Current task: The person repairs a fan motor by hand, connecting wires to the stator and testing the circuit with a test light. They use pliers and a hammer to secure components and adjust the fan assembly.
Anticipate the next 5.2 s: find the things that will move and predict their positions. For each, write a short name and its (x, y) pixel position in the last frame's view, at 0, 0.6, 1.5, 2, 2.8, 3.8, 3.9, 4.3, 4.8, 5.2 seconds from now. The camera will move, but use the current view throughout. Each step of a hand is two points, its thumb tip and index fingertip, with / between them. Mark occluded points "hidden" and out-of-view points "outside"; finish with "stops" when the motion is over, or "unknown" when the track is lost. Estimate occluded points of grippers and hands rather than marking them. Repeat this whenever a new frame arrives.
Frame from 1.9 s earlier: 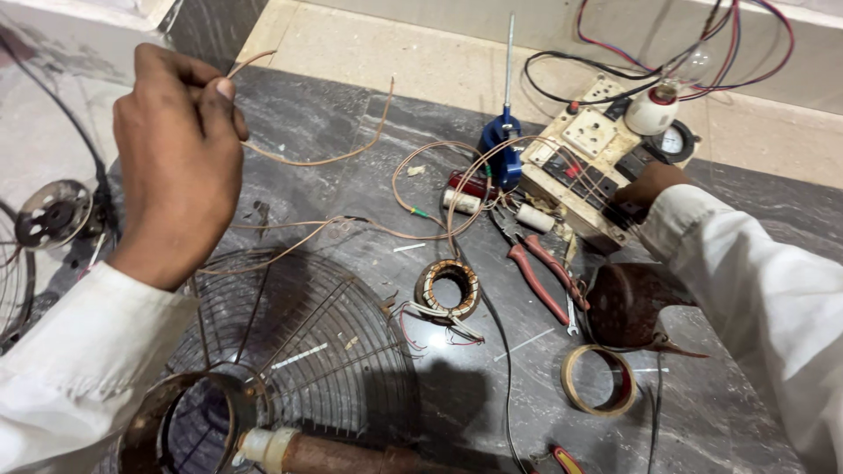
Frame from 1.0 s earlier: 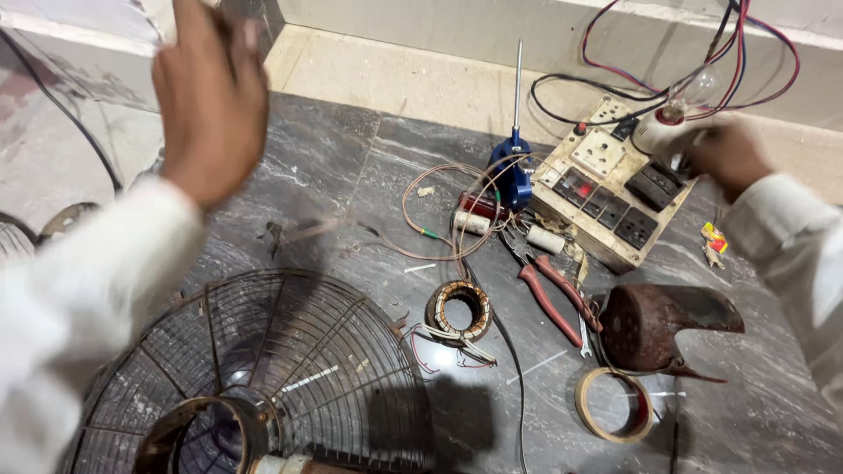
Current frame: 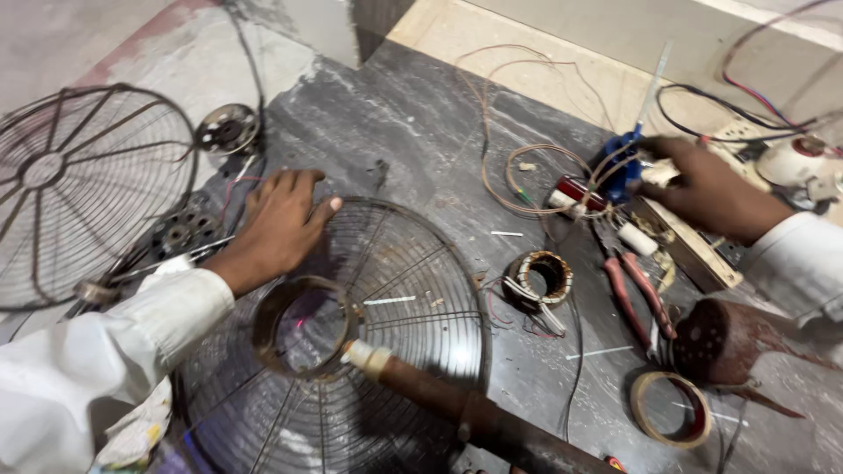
fan guard with motor housing and pole: (311, 327) (297, 338) (282, 329) (329, 306) (323, 330) (326, 318) (335, 315) (336, 316) (330, 319) (328, 323)
copper-wound stator: (539, 279) (539, 279) (539, 279) (539, 279) (539, 279) (539, 279) (539, 279) (560, 268) (563, 264) (567, 264)
left hand: (335, 201)/(319, 174) (202, 364)/(185, 370) (265, 305)/(257, 265) (295, 297)/(289, 256) (294, 332)/(305, 291) (300, 311)/(287, 282) (301, 315)/(292, 278) (299, 326)/(296, 278) (293, 323)/(285, 286) (291, 325)/(279, 292)
right hand: (634, 187)/(644, 143) (411, 367)/(410, 339) (376, 351)/(390, 312) outside/(372, 414) outside/(288, 423) (451, 289)/(455, 236) (507, 254)/(526, 205) (564, 263)/(617, 265) (556, 261)/(587, 266) (579, 265)/(587, 263)

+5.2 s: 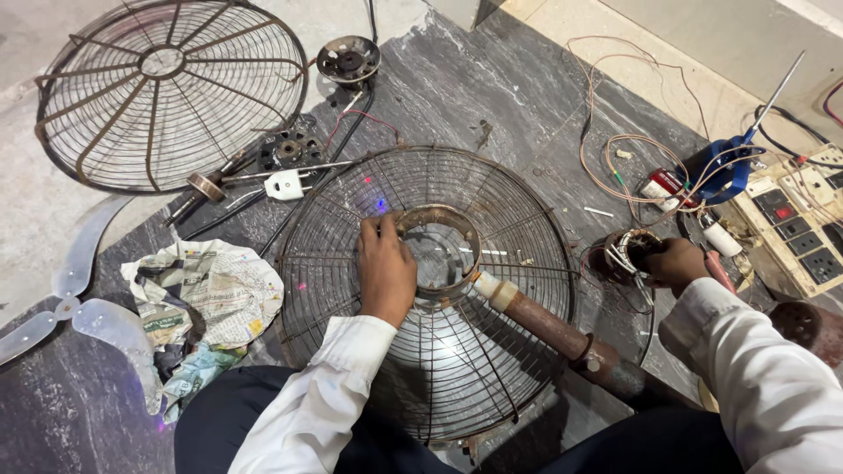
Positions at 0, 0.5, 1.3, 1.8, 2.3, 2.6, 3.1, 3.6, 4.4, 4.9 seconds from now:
copper-wound stator: (630, 255) (636, 237) (506, 251) (477, 261) (427, 205) (435, 205) (433, 203) (448, 245) (481, 204) (450, 220)
left hand: (400, 247)/(395, 213) (401, 245)/(396, 214) (434, 225)/(458, 216) (454, 239)/(460, 223) (416, 203)/(410, 183) (431, 204)/(419, 181) (425, 198)/(429, 188) (453, 227)/(454, 214) (447, 220)/(456, 181) (399, 204)/(399, 207)
right hand: (643, 257)/(649, 258) (656, 224)/(665, 221) (525, 226)/(512, 225) (500, 226)/(504, 231) (482, 253)/(476, 259) (475, 258)/(473, 244) (490, 273)/(468, 247) (447, 290)/(454, 208) (459, 234)/(487, 167) (430, 252)/(454, 182)

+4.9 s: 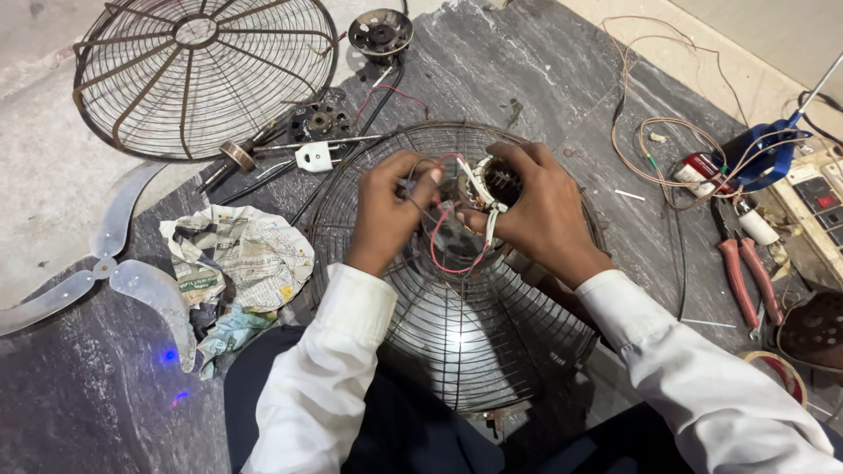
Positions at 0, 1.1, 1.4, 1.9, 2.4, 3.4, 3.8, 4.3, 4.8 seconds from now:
copper-wound stator: (493, 184) (475, 215) (478, 216) stops
left hand: (435, 172)/(434, 175) (417, 188)/(422, 183) (429, 201)/(432, 195) (455, 230)/(464, 188) (452, 221)/(461, 196) (455, 214)/(460, 194) (453, 202)/(454, 189) (458, 195)/(455, 194) (462, 195)/(468, 185)
right hand: (465, 221)/(492, 150) (463, 252)/(471, 180) (469, 254)/(471, 184) (479, 253)/(470, 182) (473, 256)/(465, 187) (474, 261)/(462, 188) (473, 255)/(459, 181) (479, 262)/(456, 183) (484, 261)/(452, 177)

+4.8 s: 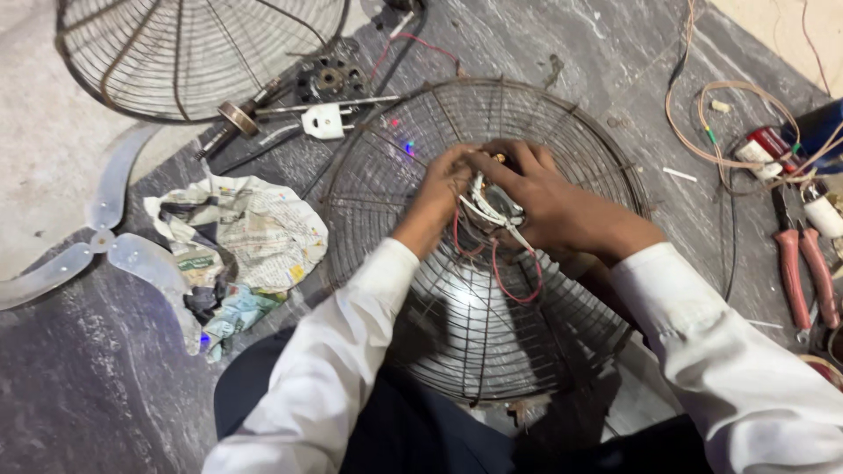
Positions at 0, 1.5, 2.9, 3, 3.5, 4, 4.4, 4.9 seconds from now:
fan guard with motor housing and pole: (493, 213) (493, 213) (493, 213) (493, 213) (507, 218) (516, 219) stops
copper-wound stator: (498, 192) (513, 195) (512, 192) (512, 194) (521, 192) (526, 189) (523, 189) (529, 192)
left hand: (474, 163)/(482, 151) (499, 149)/(505, 152) (498, 151)/(509, 148) (497, 152)/(509, 149) (499, 154)/(512, 150) (489, 152)/(511, 153) (488, 151)/(511, 153) (495, 152)/(515, 152)
right hand: (493, 248)/(462, 149) (531, 156)/(536, 166) (550, 247)/(519, 150) (528, 245)/(502, 149) (525, 231)/(506, 151) (530, 231)/(525, 156) (531, 230)/(532, 156) (533, 233)/(544, 158)

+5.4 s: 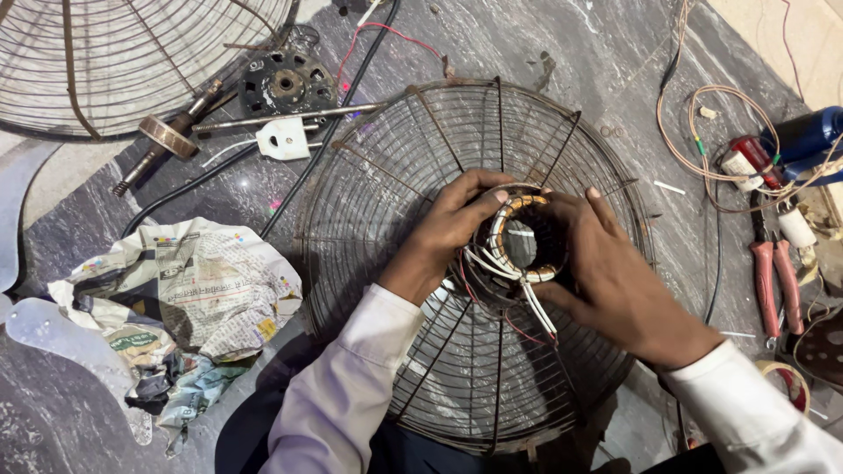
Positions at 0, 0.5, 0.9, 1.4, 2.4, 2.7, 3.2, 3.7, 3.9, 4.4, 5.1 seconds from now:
fan guard with motor housing and pole: (508, 250) (521, 253) (519, 245) (519, 242) (534, 256) stops
copper-wound stator: (528, 240) (569, 247) (589, 245) (643, 266) (624, 274) (605, 277) (593, 271) (615, 274) (630, 279) (630, 279) (586, 254)
red-handled pliers: (772, 263) (772, 263) (772, 263) (772, 263) (723, 270) (798, 293) (681, 300) (757, 318) (672, 305) (682, 286) (678, 282)
thin black cable: (718, 253) (718, 253) (718, 253) (718, 253) (718, 253) (764, 294) (592, 267) (566, 162) (623, 170) (772, 191) (772, 191)
left hand: (505, 190)/(516, 179) (535, 266)/(549, 183) (521, 261)/(532, 181) (548, 206)/(532, 168) (536, 281)/(560, 202) (532, 284)/(561, 203) (534, 287)/(559, 203) (581, 207)/(543, 184) (670, 140)/(667, 78) (609, 180)/(595, 110) (536, 271)/(544, 180)
right hand: (534, 284)/(549, 199) (572, 254)/(568, 222) (566, 245)/(568, 222) (546, 242)/(545, 224) (718, 278)/(753, 278) (785, 297)/(833, 273) (672, 331)/(693, 278) (713, 338)/(715, 303) (664, 325)/(670, 271) (673, 309)/(690, 267) (665, 309)/(677, 273)

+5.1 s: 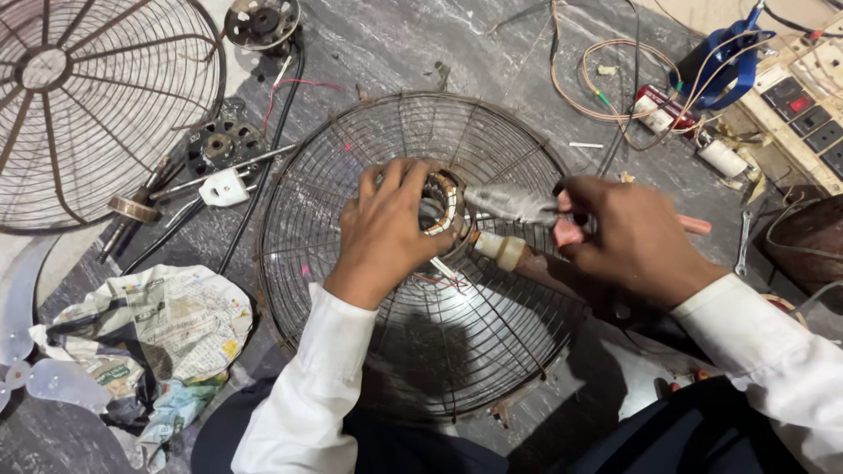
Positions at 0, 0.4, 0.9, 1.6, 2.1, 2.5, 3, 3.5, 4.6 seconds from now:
fan guard with motor housing and pole: (424, 226) (424, 226) (424, 226) (424, 226) (431, 221) (433, 226) (445, 196) (424, 197) (424, 197)
copper-wound stator: (427, 207) (425, 213) (428, 207) (432, 210) (437, 205) (442, 202) (428, 169) stops
red-handled pliers: (566, 217) (567, 223) (566, 220) (555, 205) (585, 183) (638, 225) (662, 269) stops
yellow-and-red-handled pliers: (685, 382) (685, 382) (685, 382) (685, 382) (685, 382) (685, 382) (685, 382) (678, 406) (591, 351)
left hand: (449, 244)/(429, 167) (448, 247)/(425, 171) (447, 250)/(425, 168) (452, 252)/(431, 173) (451, 251)/(434, 169) (501, 244)/(456, 165) (542, 265)/(570, 230) (525, 397)/(530, 325) (165, 233)/(160, 217)
right hand: (568, 245)/(569, 211) (570, 240)/(566, 208) (570, 244)/(569, 206) (551, 227)/(558, 199) (581, 209)/(596, 184) (632, 243)/(649, 220) (796, 318)/(781, 308) (660, 432)/(670, 389) (473, 325)/(475, 291)

